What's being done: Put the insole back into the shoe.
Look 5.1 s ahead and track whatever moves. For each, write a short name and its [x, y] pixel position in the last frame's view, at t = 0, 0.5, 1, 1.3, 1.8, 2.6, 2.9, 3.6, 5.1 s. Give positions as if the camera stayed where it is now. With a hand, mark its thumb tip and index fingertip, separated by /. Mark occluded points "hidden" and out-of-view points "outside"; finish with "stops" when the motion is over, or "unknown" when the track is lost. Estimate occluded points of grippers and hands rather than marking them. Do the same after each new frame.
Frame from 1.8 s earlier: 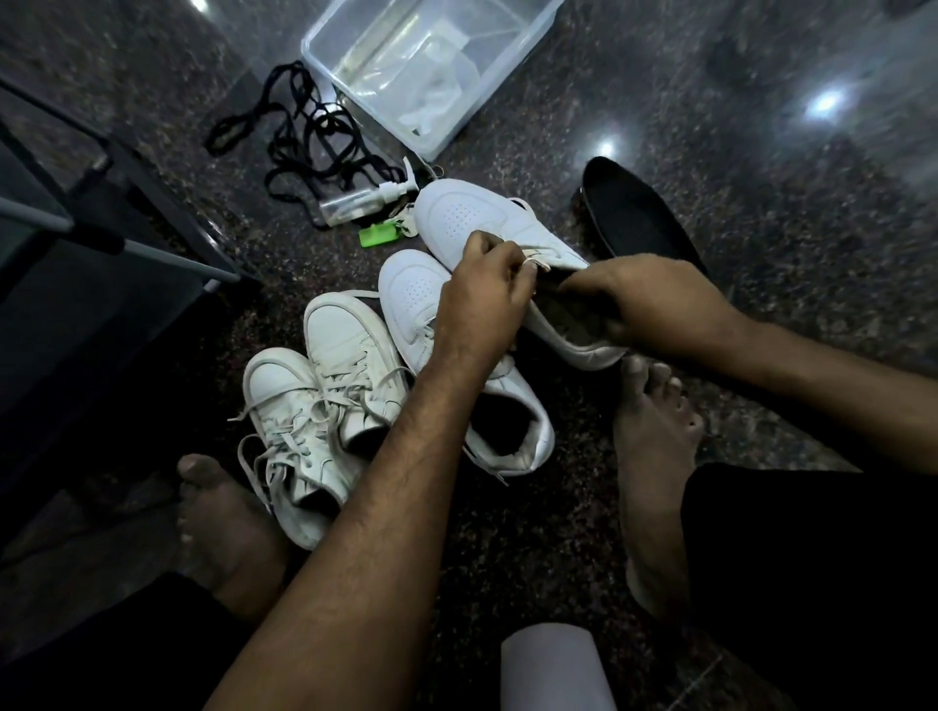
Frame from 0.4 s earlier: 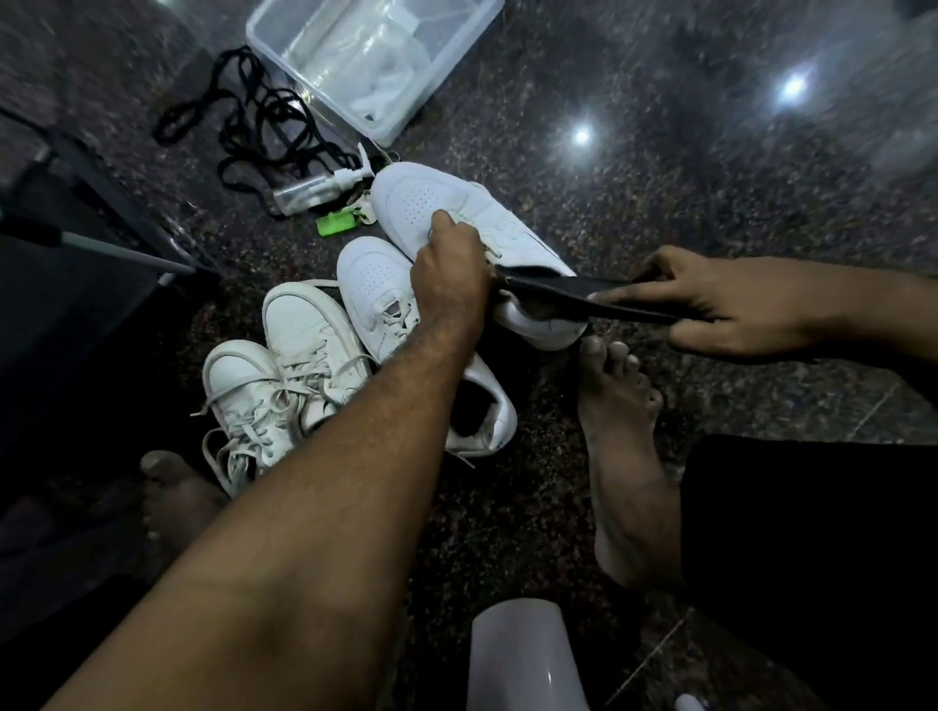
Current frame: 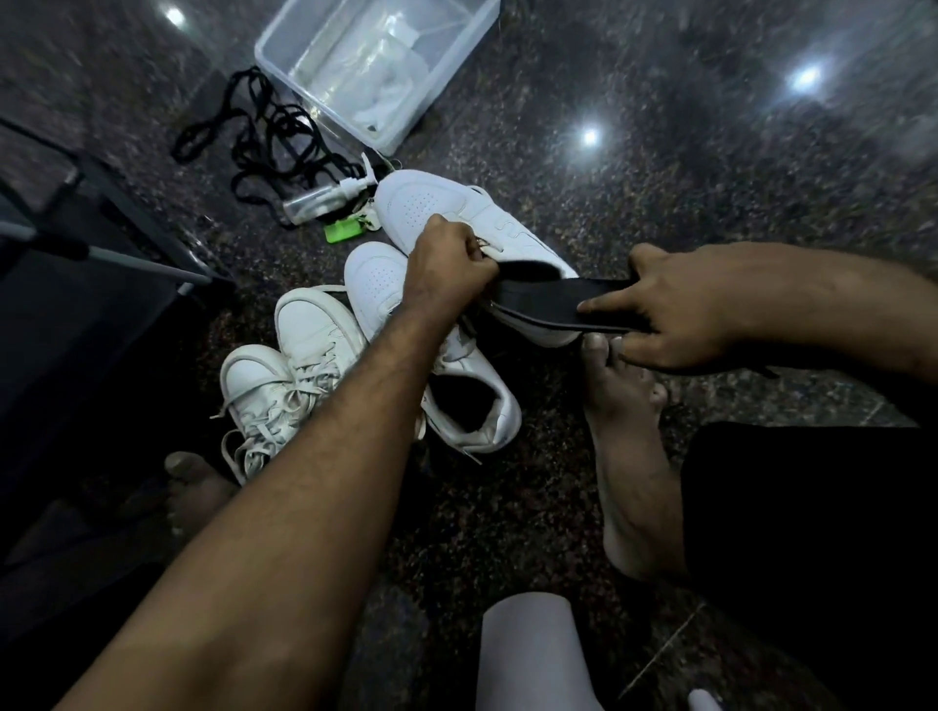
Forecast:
black insole: [586, 305] [564, 295] [551, 300] [544, 284] [537, 274] hidden hidden hidden hidden
left hand: [482, 265]/[478, 267] [468, 245]/[471, 244] [470, 248]/[469, 253] [474, 240]/[459, 223] [504, 235]/[486, 240] [499, 232]/[482, 243] [495, 231]/[488, 241] [501, 246]/[489, 253] [496, 253]/[484, 257]
right hand: [601, 332]/[565, 306] [584, 323]/[575, 308] [570, 354]/[557, 279] [588, 307]/[575, 271] [597, 307]/[563, 267] [525, 283]/[531, 272] [514, 283]/[517, 271] [521, 276]/[512, 276] [529, 300]/[536, 301]

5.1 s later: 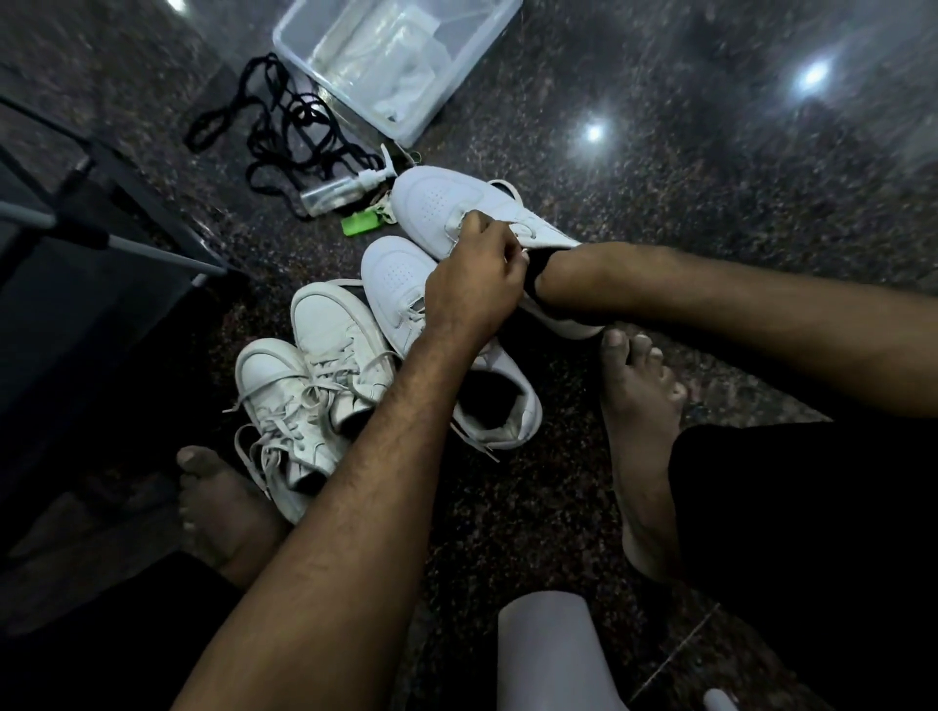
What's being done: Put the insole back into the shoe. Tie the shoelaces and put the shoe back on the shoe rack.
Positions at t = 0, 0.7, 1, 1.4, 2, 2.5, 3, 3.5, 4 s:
white sneaker with perforated toe: [501, 246] [503, 249] [509, 261] [513, 265] [516, 265] [502, 254] [496, 292] [503, 340] [511, 344]
left hand: [521, 248]/[508, 252] [537, 268]/[482, 248] [512, 297]/[491, 263] [508, 259]/[480, 269] [494, 230]/[490, 259] [485, 213]/[485, 255] [471, 206]/[459, 280] [478, 281]/[501, 326] [441, 269]/[502, 297]
right hand: [553, 296]/[559, 298] [570, 274]/[564, 236] [552, 297]/[560, 270] [506, 255]/[513, 241] [563, 118]/[573, 183] [512, 275]/[515, 254] [469, 174]/[510, 209] [616, 186]/[594, 153] [487, 327]/[494, 320]

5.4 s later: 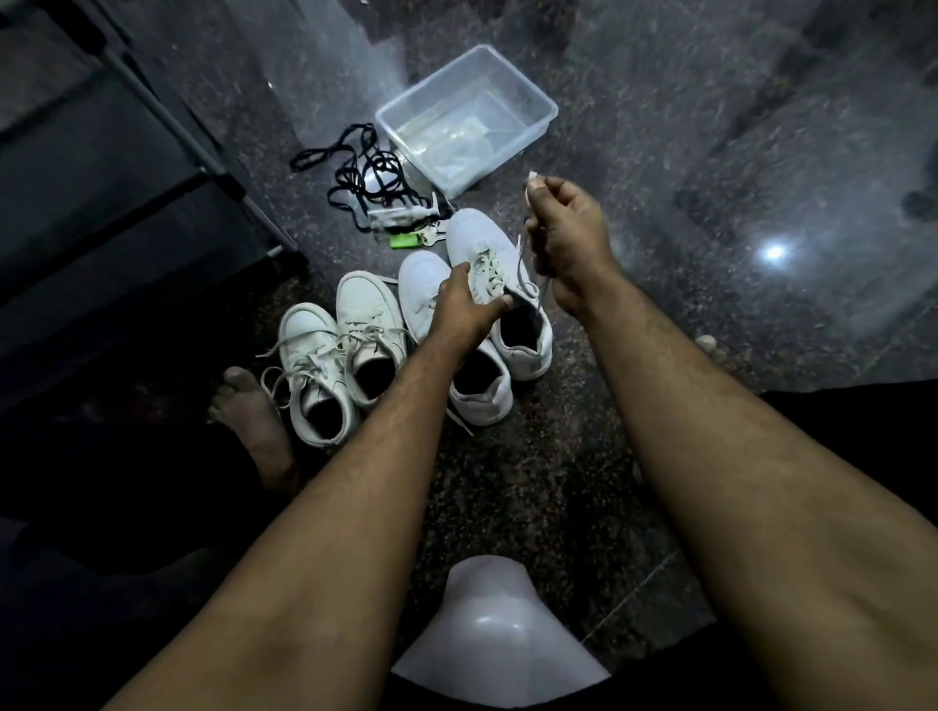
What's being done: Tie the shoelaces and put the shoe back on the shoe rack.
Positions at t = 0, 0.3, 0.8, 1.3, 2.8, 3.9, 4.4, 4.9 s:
left hand: [519, 299]/[471, 273] [500, 297]/[478, 292] [504, 285]/[490, 284] [472, 266]/[482, 275] [484, 267]/[496, 273] [499, 252]/[514, 262] [472, 240]/[486, 250] [477, 238]/[487, 246]
right hand: [533, 183]/[527, 191] [503, 226]/[519, 211] [505, 280]/[509, 283] [507, 226]/[494, 242] [488, 281]/[488, 264] [515, 188]/[510, 217] [504, 284]/[500, 287] [501, 276]/[496, 270]

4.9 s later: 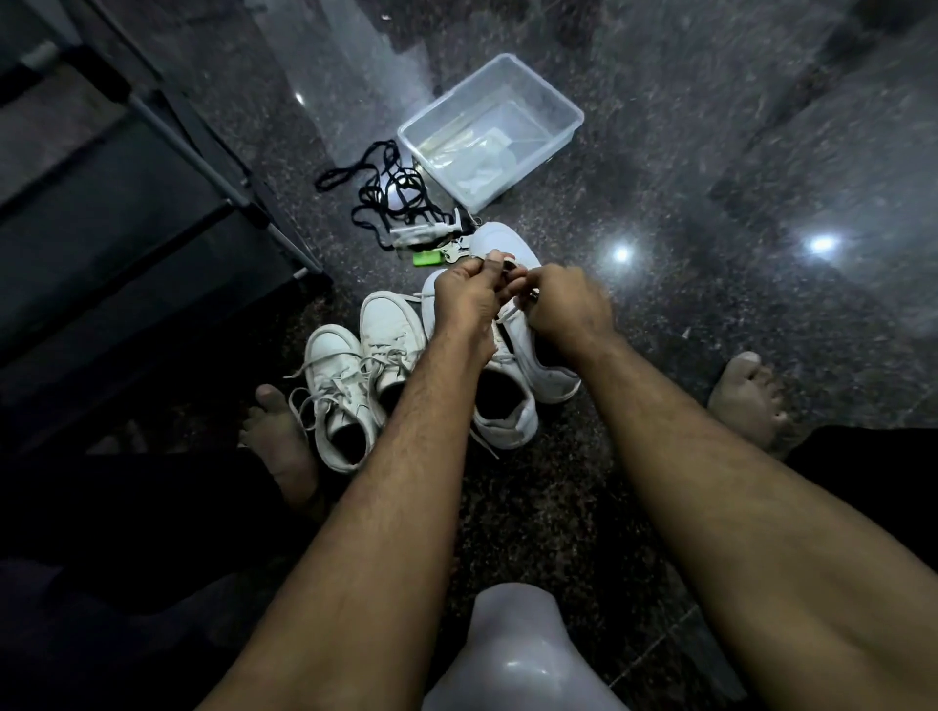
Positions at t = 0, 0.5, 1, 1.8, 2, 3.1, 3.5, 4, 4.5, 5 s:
left hand: [499, 259]/[510, 268] [489, 261]/[499, 269] [497, 268]/[507, 276] [512, 273]/[528, 282] [533, 280]/[541, 290] [502, 264]/[519, 268] [448, 266]/[456, 272] [519, 296]/[530, 306] [488, 287]/[502, 285] [526, 299]/[522, 320]
right hand: [525, 297]/[520, 290] [510, 308]/[522, 325] [509, 314]/[520, 323] [540, 222]/[532, 191] [516, 227]/[491, 216] [544, 211]/[527, 226] [597, 235]/[584, 261] [523, 275]/[529, 295] [567, 258]/[564, 257] [498, 267]/[497, 268]

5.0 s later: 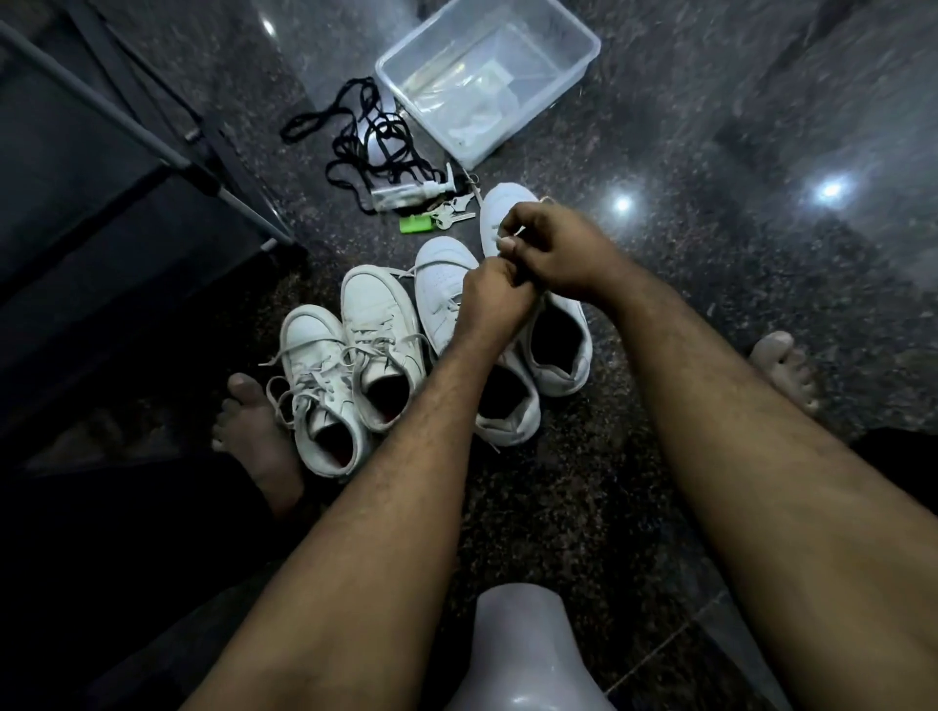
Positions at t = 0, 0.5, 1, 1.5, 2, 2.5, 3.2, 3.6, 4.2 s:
left hand: [533, 278]/[528, 302] [506, 283]/[519, 290] [528, 301]/[524, 300] [535, 311]/[523, 318] [497, 300]/[500, 315] [497, 305]/[495, 318] [513, 291]/[519, 274] [518, 292]/[527, 301] [523, 297]/[524, 296]
right hand: [500, 241]/[499, 243] [521, 293]/[513, 277] [535, 304]/[536, 303] [549, 308]/[535, 300] [630, 232]/[618, 246] [571, 285]/[580, 300] [535, 278]/[523, 279] [508, 268]/[518, 294] [545, 269]/[543, 275]

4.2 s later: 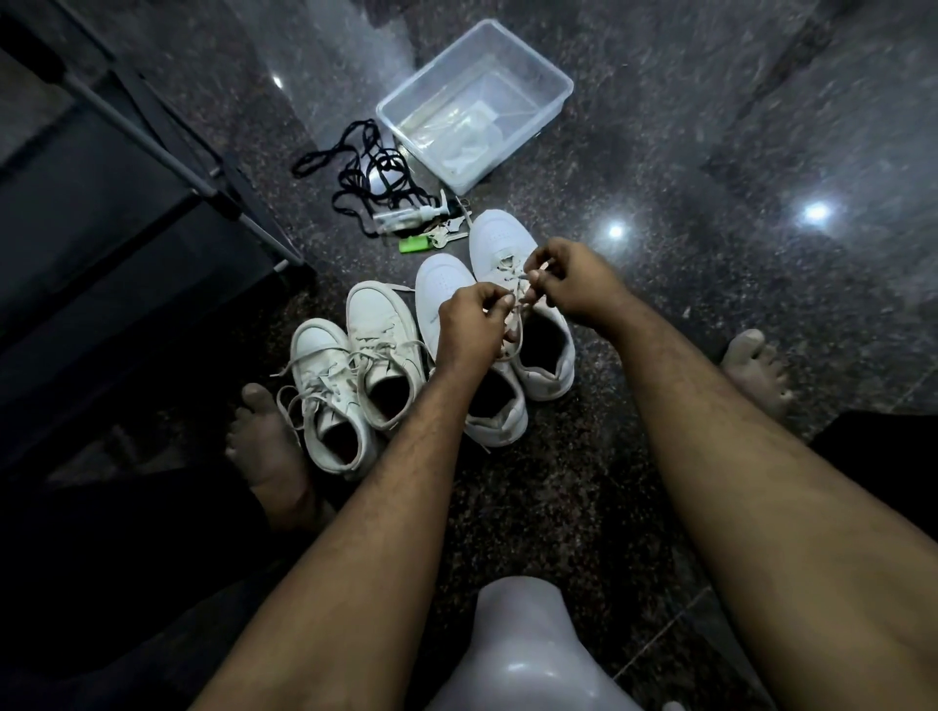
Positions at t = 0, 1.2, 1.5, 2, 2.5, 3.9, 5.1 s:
left hand: [511, 300]/[511, 300] [502, 320]/[511, 317] [490, 320]/[508, 316] [513, 328]/[513, 321] [505, 320]/[499, 325] [491, 295]/[497, 308] [507, 305]/[501, 310]
right hand: [529, 275]/[528, 280] [523, 301]/[520, 294] [517, 305]/[509, 297] [523, 306]/[517, 299] [523, 299]/[521, 291] [529, 312]/[538, 291] [550, 290]/[553, 289]

